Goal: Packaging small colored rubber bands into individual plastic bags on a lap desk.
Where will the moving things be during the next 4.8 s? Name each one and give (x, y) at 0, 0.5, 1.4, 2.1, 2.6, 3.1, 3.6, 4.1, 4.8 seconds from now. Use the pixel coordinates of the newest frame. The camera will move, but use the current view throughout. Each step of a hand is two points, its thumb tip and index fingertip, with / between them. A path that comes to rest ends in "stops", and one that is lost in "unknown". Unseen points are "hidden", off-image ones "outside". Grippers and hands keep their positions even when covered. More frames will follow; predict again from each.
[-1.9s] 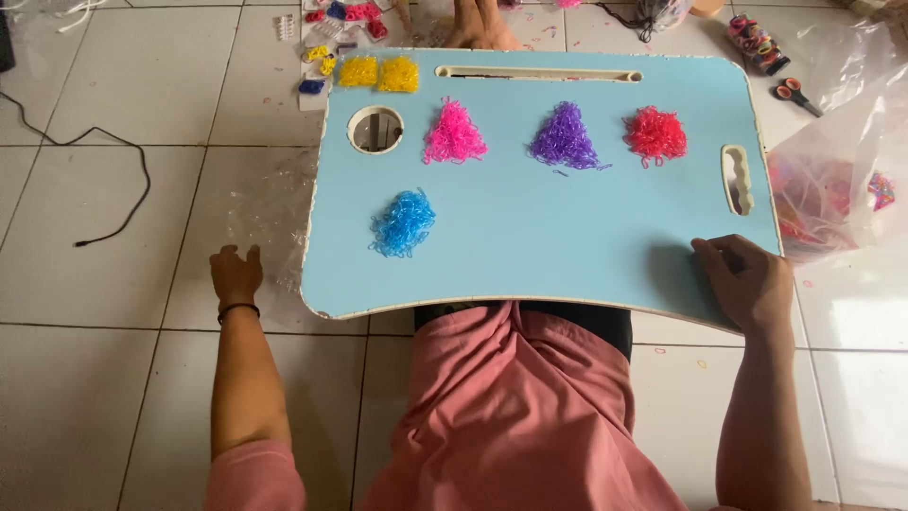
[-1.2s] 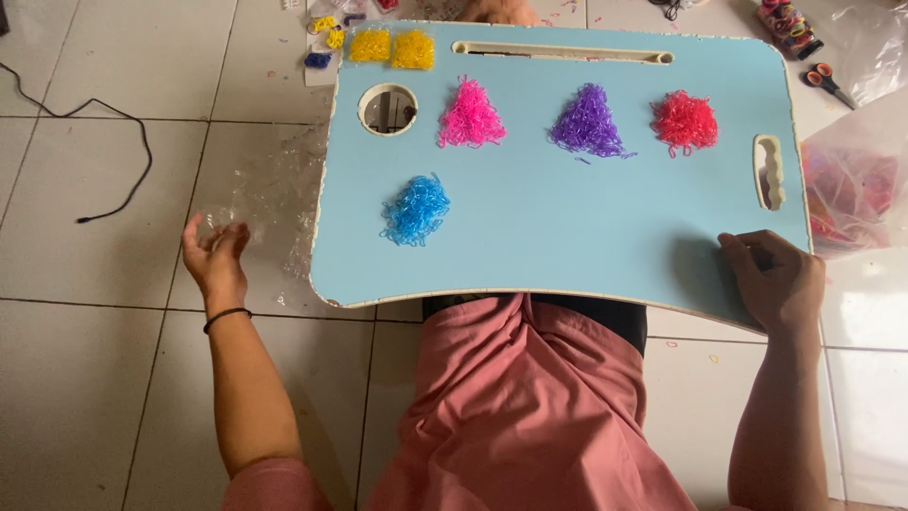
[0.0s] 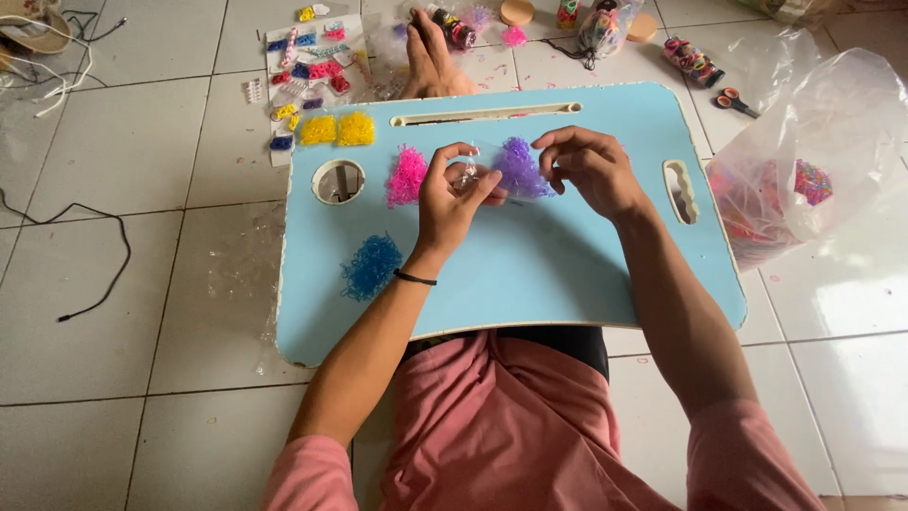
small clear plastic bag: (504, 168) (507, 178) (513, 184) (509, 202) (525, 196) (522, 212) (508, 193) (519, 188) (522, 199)
left hand: (497, 173)/(476, 154) (510, 184)/(493, 161) (522, 205)/(504, 167) (517, 214)/(503, 194) (515, 212)/(503, 206) (523, 225)/(513, 221) (526, 215)/(518, 203) (524, 212)/(524, 203) (521, 209)/(529, 196)
right hand: (565, 162)/(538, 144) (518, 176)/(520, 163) (507, 213)/(514, 174) (508, 229)/(511, 157) (518, 220)/(515, 185) (522, 232)/(515, 202) (506, 228)/(503, 179) (510, 213)/(511, 173) (509, 217)/(502, 184)

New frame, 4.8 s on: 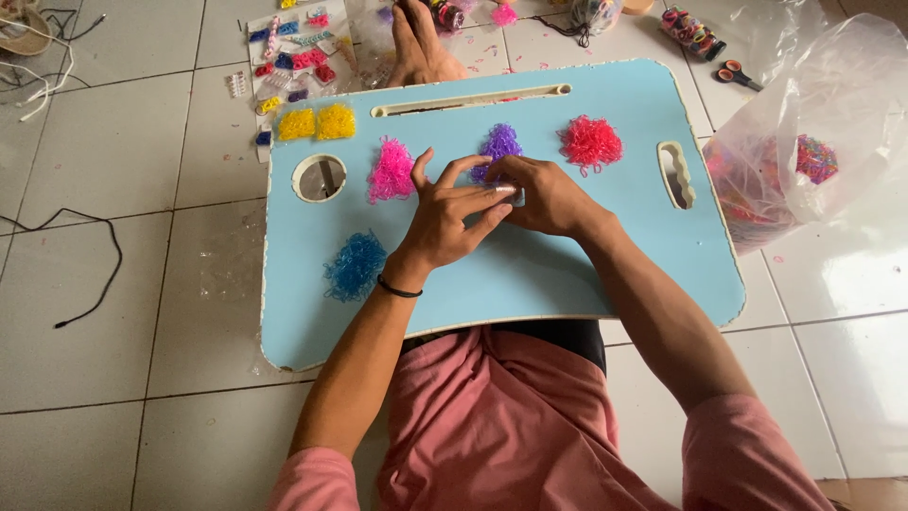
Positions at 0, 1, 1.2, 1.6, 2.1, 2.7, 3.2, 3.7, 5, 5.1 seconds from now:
small clear plastic bag: (511, 194) (473, 227) (473, 223) (477, 222) (482, 216) (490, 214) stops
left hand: (508, 205)/(517, 191) (360, 271)/(353, 251) (357, 261)/(354, 256) (347, 242)/(345, 247) (463, 220)/(467, 205) (361, 264)/(359, 261) (339, 245)/(342, 241) (420, 215)/(415, 215) (438, 240)/(431, 239) (444, 218)/(436, 220)
right hand: (499, 212)/(490, 178) (459, 249)/(468, 221) (459, 246)/(470, 218) (461, 241)/(470, 214) (466, 243)/(473, 216) stops

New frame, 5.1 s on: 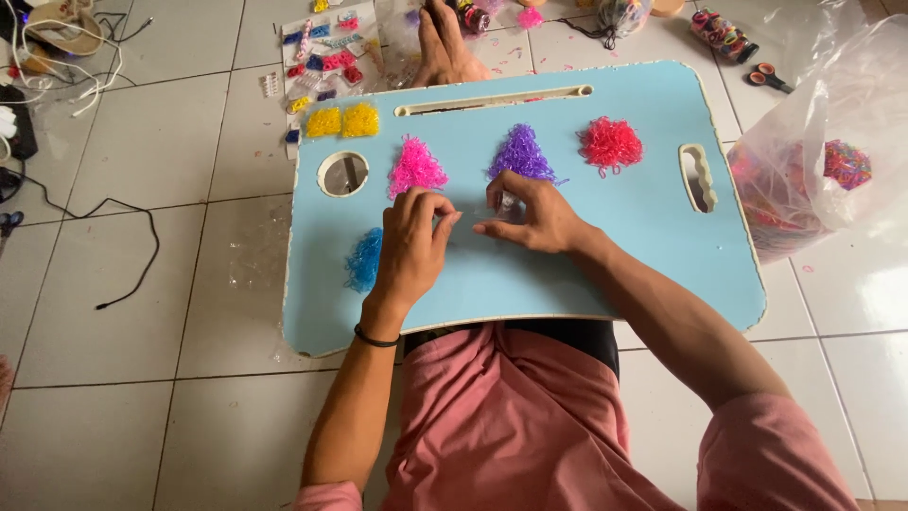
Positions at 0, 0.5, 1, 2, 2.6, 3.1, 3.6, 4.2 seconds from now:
left hand: (458, 213)/(450, 215) (409, 198)/(401, 190) (378, 238)/(376, 239) (474, 206)/(472, 201) (489, 211)/(489, 204) (490, 212)/(491, 210) (485, 209)/(487, 206) (489, 208)/(495, 201)

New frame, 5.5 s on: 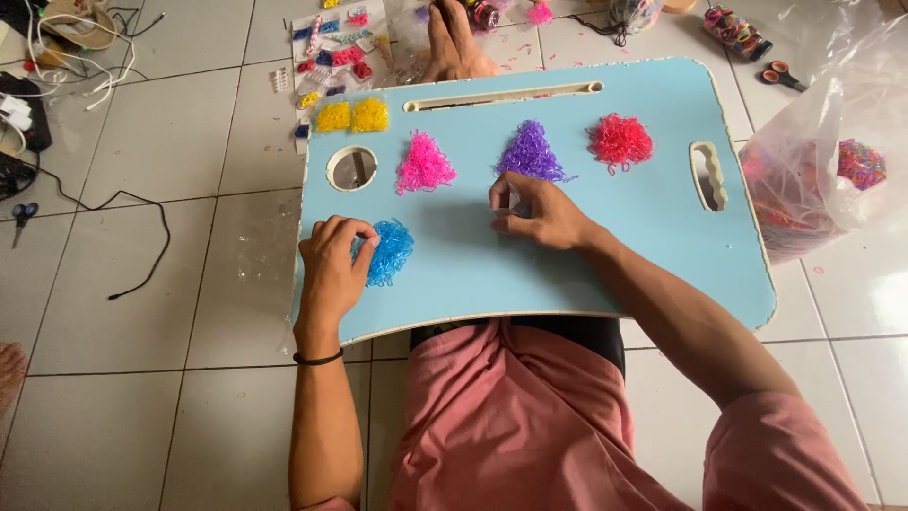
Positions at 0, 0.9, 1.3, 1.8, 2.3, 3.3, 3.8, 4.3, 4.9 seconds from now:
left hand: (376, 237)/(375, 238) (493, 206)/(502, 201) (398, 218)/(394, 214) (376, 230)/(376, 232) (375, 221)/(375, 220) (502, 201)/(494, 199) (497, 203)/(496, 195) (503, 200)/(506, 190) (484, 194)/(487, 170)
right hand: (493, 226)/(493, 209) (496, 232)/(498, 213) (494, 231)/(496, 211) (492, 231)/(495, 210) (492, 233)/(495, 212) (491, 233)/(496, 210) (491, 235)/(497, 211) (491, 237)/(499, 212) (510, 238)/(480, 233)

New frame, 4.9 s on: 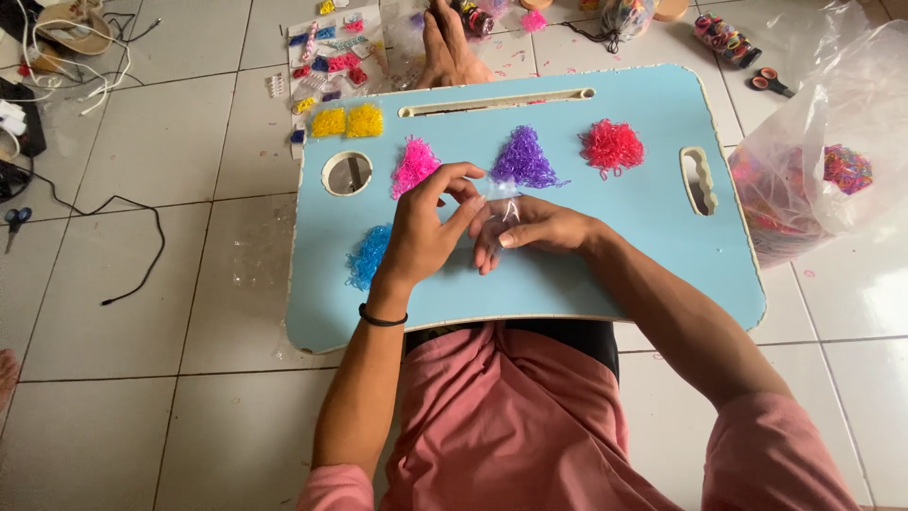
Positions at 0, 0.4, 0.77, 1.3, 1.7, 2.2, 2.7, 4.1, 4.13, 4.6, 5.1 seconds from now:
small clear plastic bag: (499, 207) (480, 201) (477, 213) (489, 240) (498, 240) (505, 238) stops
small bunch of blue rubber bands: hidden (490, 224) (484, 234) (479, 259) (502, 262) (519, 255) stops
left hand: (480, 199)/(482, 175) (473, 208)/(454, 172) (463, 181)/(460, 182) (494, 214)/(500, 211) (481, 223)/(481, 207) (483, 238)/(478, 242) (395, 246)/(382, 238) (418, 211)/(424, 209) (423, 208)/(428, 207) (493, 213)/(491, 208) (489, 217)/(487, 218)
right hand: (505, 243)/(476, 238) (484, 238)/(478, 260) (480, 251)/(476, 268) (512, 251)/(477, 239) (498, 258)/(477, 242) (494, 249)/(486, 245) (494, 232)/(478, 224) (494, 233)/(478, 223) (493, 233)/(478, 223) (491, 237)/(483, 231) (489, 241)/(482, 234)

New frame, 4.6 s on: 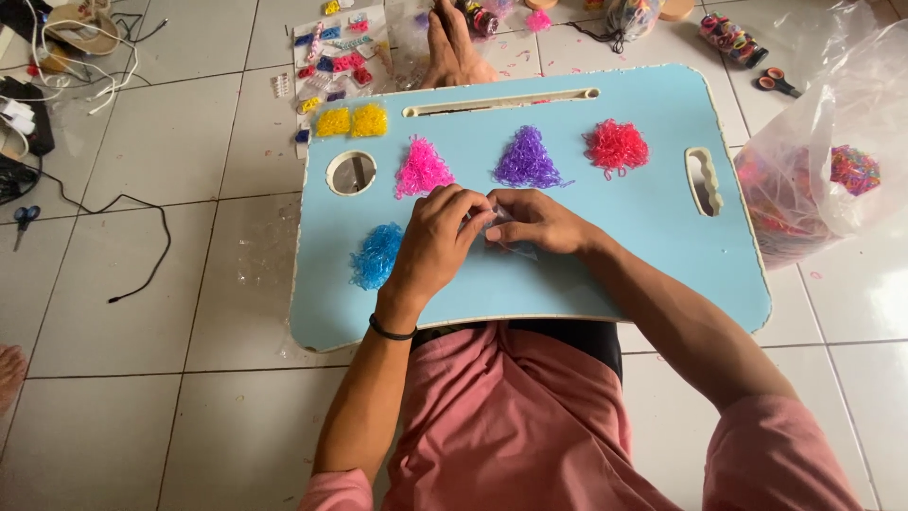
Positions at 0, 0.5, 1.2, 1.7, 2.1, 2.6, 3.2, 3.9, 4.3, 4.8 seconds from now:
small clear plastic bag: (508, 231) (507, 234) (509, 239) (481, 246) (477, 250) (479, 224) (476, 219) (468, 223) stops
small bunch of blue rubber bands: (521, 248) (520, 250) (506, 259) (496, 266) (484, 275) (473, 238) (474, 235) (468, 239) stops
left hand: (494, 211)/(492, 207) (490, 216)/(487, 216) (493, 223)/(495, 228) (452, 214)/(460, 229) (452, 218)/(460, 224) (469, 238)/(472, 241) (474, 245)/(467, 237) stops
right hand: (492, 236)/(484, 229) (489, 240)/(482, 233) (489, 249)/(481, 228) (494, 249)/(493, 251) (494, 263)/(490, 261) (486, 243)/(480, 233) (489, 245)/(485, 239) stops

